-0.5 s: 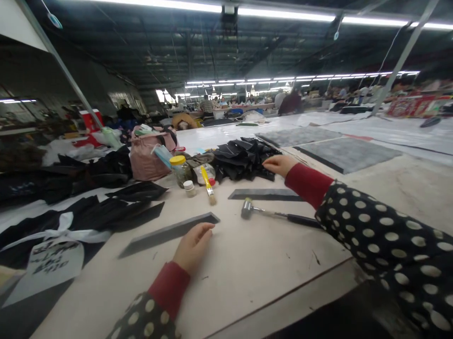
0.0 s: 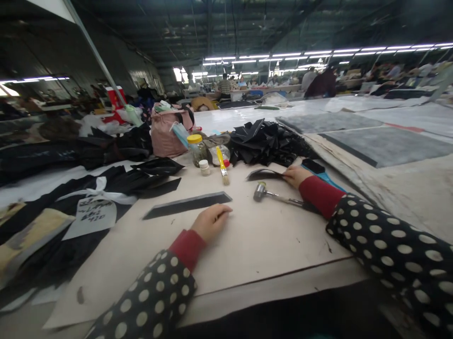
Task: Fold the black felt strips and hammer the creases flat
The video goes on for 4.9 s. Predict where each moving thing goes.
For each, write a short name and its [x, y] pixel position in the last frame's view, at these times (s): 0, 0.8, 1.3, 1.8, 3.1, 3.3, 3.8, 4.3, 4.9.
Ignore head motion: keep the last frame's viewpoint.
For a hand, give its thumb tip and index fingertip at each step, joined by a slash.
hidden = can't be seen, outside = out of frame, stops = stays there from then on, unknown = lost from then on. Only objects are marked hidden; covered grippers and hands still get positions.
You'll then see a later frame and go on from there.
black felt strip with grey edge: [276, 176] [238, 229] [241, 233] stops
black felt strip with grey border and slanted ends: [188, 203] [187, 206] [193, 207] [224, 226] [229, 225] [227, 224] [221, 222] [240, 208] [237, 216]
left hand: [226, 213]/[231, 211] [212, 209]/[213, 205] [216, 209]/[219, 207] [240, 220]/[240, 218] [244, 229]/[244, 227] [247, 237]/[251, 236] [248, 243]/[252, 243] [236, 231]/[236, 220] [187, 224]/[189, 208]
right hand: [284, 176]/[281, 177] [238, 243]/[234, 242] [246, 216]/[240, 217] [250, 222]/[245, 220] [269, 209]/[266, 217] [270, 207]/[270, 213] [257, 223]/[255, 213] [270, 208]/[265, 197] [275, 213]/[269, 200]

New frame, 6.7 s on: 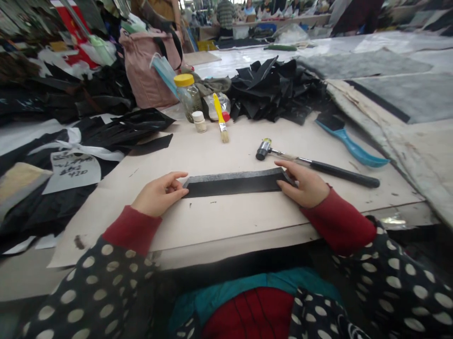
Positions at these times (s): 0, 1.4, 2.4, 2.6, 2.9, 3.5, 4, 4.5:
left hand: [190, 189]/[189, 176] [188, 189]/[187, 173] [248, 182]/[254, 185] [282, 185]/[283, 187] [279, 186]/[290, 186] [279, 188]/[293, 188] [284, 189]/[284, 187] [282, 188]/[281, 188]
right hand: [281, 182]/[274, 164] [279, 184]/[271, 165] [287, 185]/[281, 182] [287, 186]/[281, 182] [301, 185]/[292, 176] [299, 182]/[293, 180] [304, 190]/[299, 191] [304, 198]/[291, 193]

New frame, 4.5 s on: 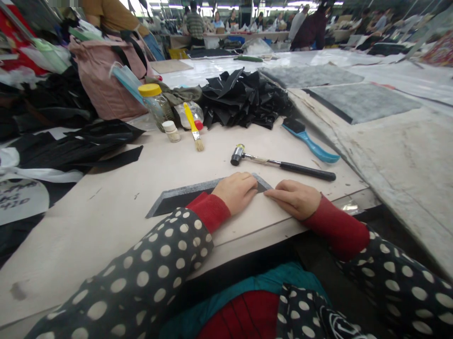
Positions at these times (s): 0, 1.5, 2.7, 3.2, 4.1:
left hand: [256, 191]/[255, 191] [255, 188]/[254, 189] [254, 192]/[254, 193] [254, 193]/[255, 195] [254, 194]/[265, 193]
right hand: [276, 198]/[265, 194] [271, 199]/[261, 192] [274, 189]/[268, 188] [274, 188]/[268, 188] [276, 182]/[272, 181]

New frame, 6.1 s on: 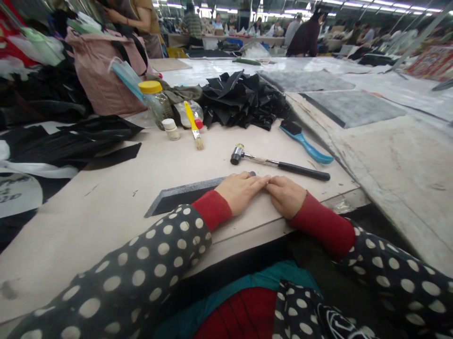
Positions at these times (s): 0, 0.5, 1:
left hand: [254, 191]/[270, 179] [258, 194]/[265, 185] [258, 189]/[259, 188]

